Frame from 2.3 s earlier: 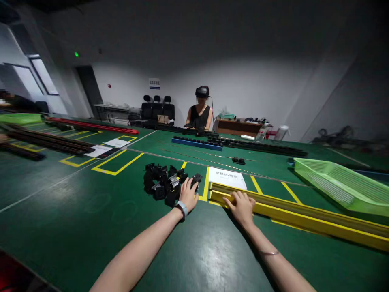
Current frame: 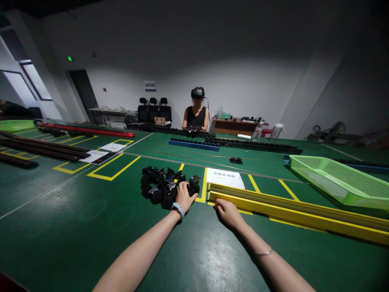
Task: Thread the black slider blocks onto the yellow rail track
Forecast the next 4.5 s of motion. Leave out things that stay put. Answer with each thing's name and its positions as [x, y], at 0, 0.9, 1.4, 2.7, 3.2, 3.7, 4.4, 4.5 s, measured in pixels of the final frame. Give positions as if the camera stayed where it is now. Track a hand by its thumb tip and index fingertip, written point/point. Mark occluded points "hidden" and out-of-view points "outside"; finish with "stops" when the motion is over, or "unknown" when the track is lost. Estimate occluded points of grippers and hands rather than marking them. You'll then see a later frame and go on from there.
black slider block: [190, 190] [191, 190] [192, 190] [192, 190] [192, 190] [191, 190] [203, 184] [204, 183]
long yellow rail track: [292, 213] [292, 213] [292, 213] [292, 213] [292, 213] [292, 213] [309, 217] [310, 217]
left hand: [195, 194]/[190, 185] [195, 193]/[191, 185] [195, 195]/[191, 184] [194, 193]/[191, 184] [194, 193]/[191, 184] [194, 193]/[191, 183] [207, 182]/[207, 179] [209, 182]/[209, 179]
right hand: [219, 206]/[217, 210] [219, 206]/[217, 210] [219, 206]/[217, 210] [219, 206]/[217, 210] [219, 206]/[217, 210] [219, 206]/[216, 210] [239, 196]/[237, 192] [237, 197]/[239, 198]

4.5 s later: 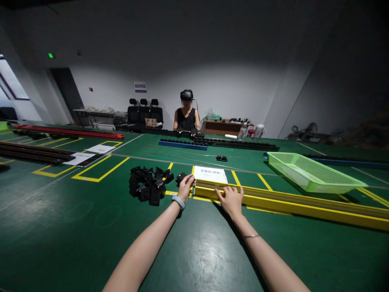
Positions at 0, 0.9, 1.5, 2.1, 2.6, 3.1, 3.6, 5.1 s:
left hand: [194, 177]/[195, 175] [194, 183]/[190, 178] [195, 187]/[190, 180] stops

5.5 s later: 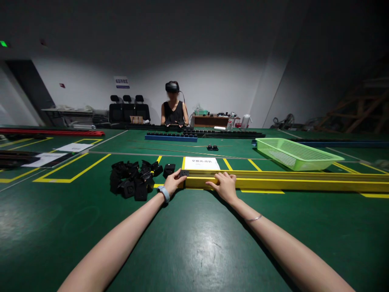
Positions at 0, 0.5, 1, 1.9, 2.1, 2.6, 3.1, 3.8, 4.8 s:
black slider block: [184, 174] [186, 172] [190, 173] [191, 173] [194, 173] [194, 173] [195, 172] [202, 174] [204, 173]
left hand: [187, 176]/[182, 168] [187, 177]/[184, 169] [187, 177]/[187, 171] [188, 177]/[187, 172] [188, 177]/[188, 175] [175, 171]/[176, 169] [172, 177]/[164, 167] [174, 176]/[167, 169] unknown
right hand: [207, 182]/[215, 182] [208, 180]/[216, 182] [208, 181]/[215, 182] [207, 182]/[215, 182] [208, 182]/[215, 182] [206, 182]/[207, 175] [200, 188]/[195, 176] [204, 185]/[201, 175] [203, 183]/[200, 175]

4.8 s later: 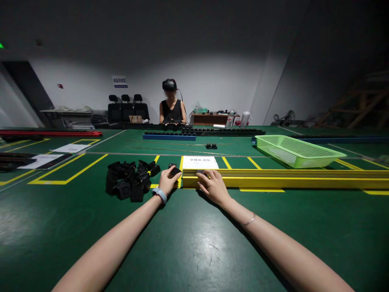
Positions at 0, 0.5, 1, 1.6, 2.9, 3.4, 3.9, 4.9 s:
black slider block: [172, 172] [175, 172] [175, 172] [178, 172] [178, 172] [183, 173] [185, 172] [190, 173]

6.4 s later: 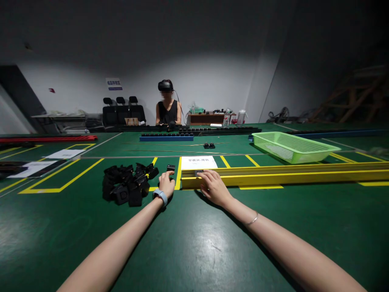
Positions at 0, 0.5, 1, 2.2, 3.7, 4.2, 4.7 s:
black slider block: [171, 168] [171, 167] [167, 170] [171, 176] [173, 174] [172, 176] [172, 176]
left hand: [172, 181]/[175, 174] [176, 181]/[175, 166] [171, 181]/[169, 169] [174, 179]/[169, 173] [176, 176]/[173, 166] [175, 180]/[172, 171] [176, 178]/[171, 172]

